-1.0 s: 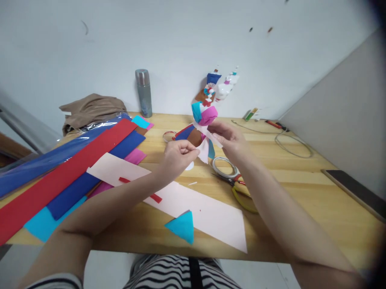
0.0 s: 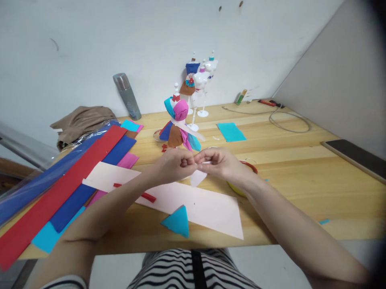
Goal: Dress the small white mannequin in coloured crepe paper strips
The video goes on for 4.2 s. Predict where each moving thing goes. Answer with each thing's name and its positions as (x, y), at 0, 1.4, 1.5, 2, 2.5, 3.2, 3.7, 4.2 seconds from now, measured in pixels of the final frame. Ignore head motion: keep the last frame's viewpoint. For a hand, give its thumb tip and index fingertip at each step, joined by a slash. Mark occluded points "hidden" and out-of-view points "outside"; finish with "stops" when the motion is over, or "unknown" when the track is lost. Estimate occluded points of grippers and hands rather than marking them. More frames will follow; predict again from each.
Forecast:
pale pink crepe paper triangle: (197, 176) (187, 169) (189, 167) (189, 147) (186, 144) stops
left hand: (194, 165)/(185, 171) (190, 168)/(185, 173) (190, 164)/(186, 169) (190, 156)/(184, 163) (186, 151)/(181, 159) (181, 148)/(177, 156) (183, 150)/(178, 156) (173, 136)/(167, 135)
right hand: (193, 166)/(193, 163) (187, 164)/(194, 167) (189, 160)/(197, 164) (191, 141)/(201, 147) (186, 138)/(196, 142) (180, 131)/(192, 138) stops

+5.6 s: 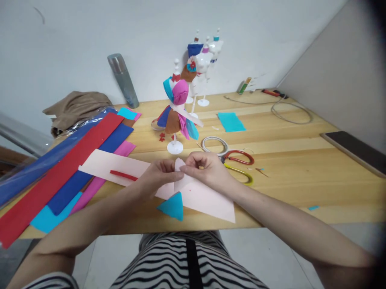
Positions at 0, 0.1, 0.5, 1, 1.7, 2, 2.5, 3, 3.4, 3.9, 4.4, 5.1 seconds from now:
pale pink crepe paper triangle: (180, 168) (183, 170) (184, 163) (189, 169) stops
roll of white double-sided tape: (214, 145) (214, 145) (215, 146) (213, 147) (217, 152) (216, 155) (214, 155) (213, 141) (215, 135) (216, 133) (222, 132) (209, 143)
scissors with red and yellow handles: (232, 163) (232, 163) (232, 163) (232, 163) (232, 163) (232, 163) (232, 163) (232, 165) (234, 170) (248, 167) (250, 160) (239, 164)
left hand: (190, 176)/(184, 177) (186, 172)/(180, 175) (175, 160)/(174, 166) (184, 157)/(190, 153) (199, 154)/(202, 156) (200, 157)/(196, 161) (200, 163)/(193, 167) (209, 147)/(200, 150) (211, 141)/(203, 142) (210, 140)/(202, 143) (214, 140)/(205, 145) (215, 145)/(204, 149)
right hand: (176, 169)/(188, 175) (188, 163)/(194, 171) (232, 151)/(221, 154) (218, 153)/(218, 157) (225, 156)/(225, 159) (225, 160)/(225, 163) (242, 126)/(227, 141) (239, 167)/(224, 157) (236, 173)/(223, 162) (232, 169)/(238, 168) (237, 154)/(228, 167) (225, 168)/(232, 165)

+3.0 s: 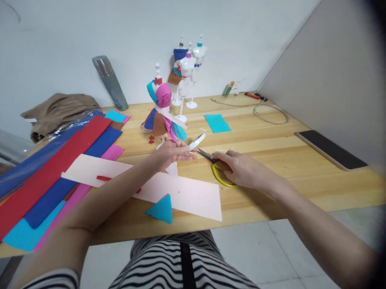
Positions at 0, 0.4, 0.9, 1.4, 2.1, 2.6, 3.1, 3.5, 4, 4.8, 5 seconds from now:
roll of white double-sided tape: (197, 142) (199, 136) (200, 135) (205, 134) (195, 144) stops
scissors with red and yellow handles: (217, 165) (218, 170) (229, 166) (228, 160) (222, 164) (224, 169) stops
small piece of double-sided tape: hidden hidden hidden hidden (194, 147) (207, 152) (208, 156) (213, 154) (213, 155) (205, 149) (204, 147)
left hand: (194, 149)/(187, 151) (196, 143)/(190, 144) (195, 142)/(189, 144) (199, 142)/(191, 146) (200, 146)/(191, 150) (208, 154)/(201, 157) (213, 159)/(206, 162) (210, 161)/(205, 161) (215, 160)/(207, 163) (205, 149)/(206, 154) (203, 145)/(203, 149)
right hand: (224, 167)/(211, 157) (222, 172)/(210, 162) (218, 169)/(223, 167) (219, 154)/(213, 167) (212, 168)/(218, 165) (209, 155)/(207, 150) (211, 152)/(216, 158) (218, 150)/(222, 157) (217, 154)/(217, 157) (205, 153)/(204, 161) (225, 153)/(232, 168)

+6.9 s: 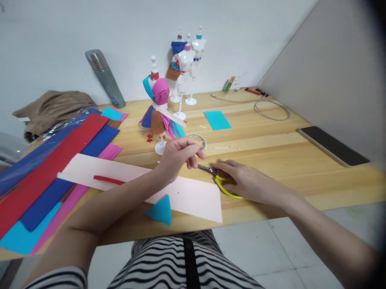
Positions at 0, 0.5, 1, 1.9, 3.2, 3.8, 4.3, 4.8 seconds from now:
small piece of double-sided tape: (203, 148) (208, 149) (210, 151) (176, 105) (163, 112) hidden hidden hidden
left hand: (202, 146)/(199, 151) (208, 153)/(205, 158) (208, 158)/(205, 166) (149, 124)/(144, 113) (135, 102)/(143, 111) (151, 123)/(149, 98) (160, 122)/(159, 93) (159, 111)/(160, 90)
right hand: (224, 179)/(213, 169) (208, 156)/(209, 151) (207, 149)/(217, 157) (172, 103)/(180, 109) (164, 110)/(167, 116) (162, 109)/(166, 117) (164, 110)/(166, 117) (161, 111)/(164, 118)

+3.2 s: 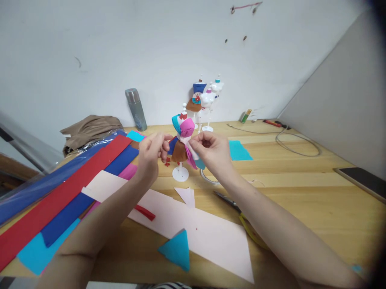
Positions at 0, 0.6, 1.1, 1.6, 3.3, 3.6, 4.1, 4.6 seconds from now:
left hand: (168, 134)/(171, 141) (176, 151)/(175, 128) (185, 151)/(185, 126) (186, 143)/(188, 124) (188, 153)/(184, 122) (184, 144)/(183, 119) stops
right hand: (189, 141)/(191, 147) (188, 140)/(191, 147) (190, 141)/(191, 147) (187, 142)/(189, 148) (188, 142)/(190, 136) (188, 141)/(191, 137) (185, 143)/(190, 138) (185, 145)/(187, 137)

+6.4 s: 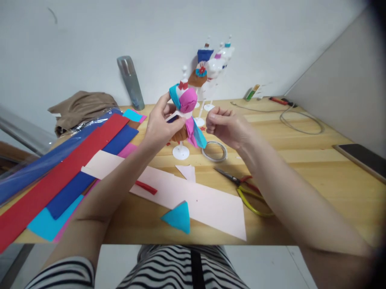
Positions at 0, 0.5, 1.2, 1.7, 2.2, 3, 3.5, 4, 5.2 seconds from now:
small white mannequin in multicoloured paper dress: (183, 116) (187, 115) (185, 117) (184, 115) (184, 114) (190, 111) (190, 111) (190, 111) (185, 115)
pale pink crepe paper triangle: (188, 172) (187, 173) (223, 144) (207, 137) (207, 135) (227, 146) (215, 131) (211, 128) (188, 132)
left hand: (190, 120)/(183, 98) (188, 121)/(186, 95) (188, 119)/(183, 96) (189, 119)/(184, 97) (191, 120)/(187, 99) (205, 140)/(206, 143) (206, 143)/(195, 148) (179, 144)/(167, 150) (173, 126)/(189, 101)
right hand: (204, 119)/(212, 121) (190, 170)/(194, 171) (224, 134)/(214, 126) (208, 133)/(208, 139) (206, 131)/(206, 134) (202, 141)/(209, 143) (208, 131)/(217, 136) (199, 124)/(215, 129) (186, 127)/(203, 130)

